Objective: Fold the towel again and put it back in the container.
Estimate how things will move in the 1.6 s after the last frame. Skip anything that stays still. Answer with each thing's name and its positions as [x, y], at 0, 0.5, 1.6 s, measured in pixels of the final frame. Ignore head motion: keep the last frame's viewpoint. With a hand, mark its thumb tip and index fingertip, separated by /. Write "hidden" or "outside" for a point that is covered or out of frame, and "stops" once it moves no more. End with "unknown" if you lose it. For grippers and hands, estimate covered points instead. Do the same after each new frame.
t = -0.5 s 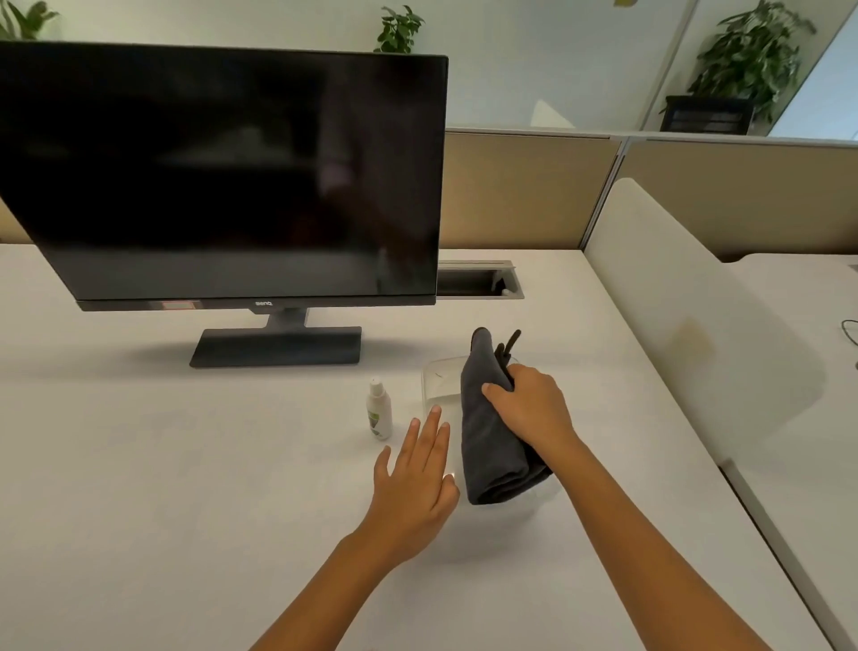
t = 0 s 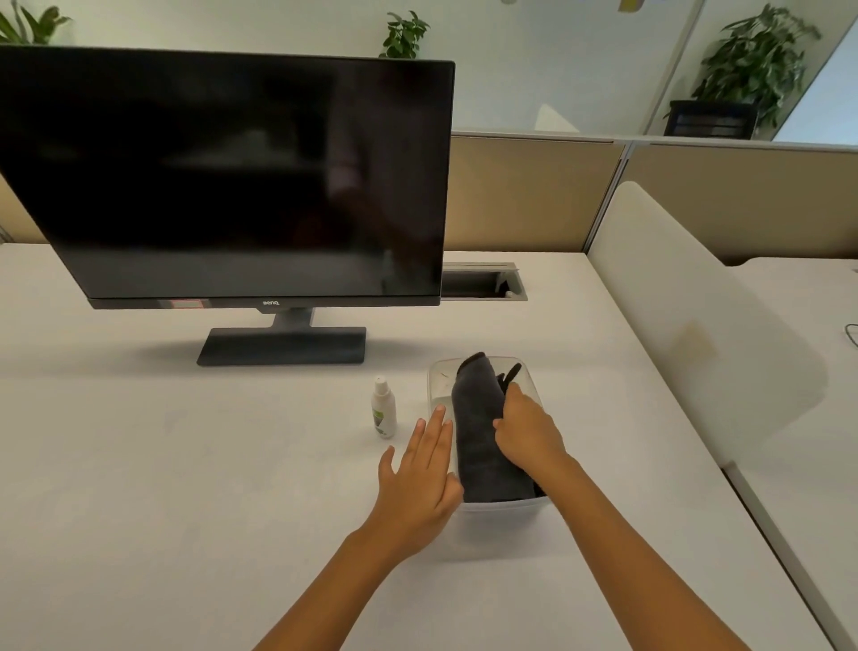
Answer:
left hand: [459, 469]/[450, 414] [457, 473]/[445, 414] [450, 541]/[457, 479]
right hand: [492, 415]/[507, 385] [490, 482]/[474, 388] [373, 389]/[374, 379]

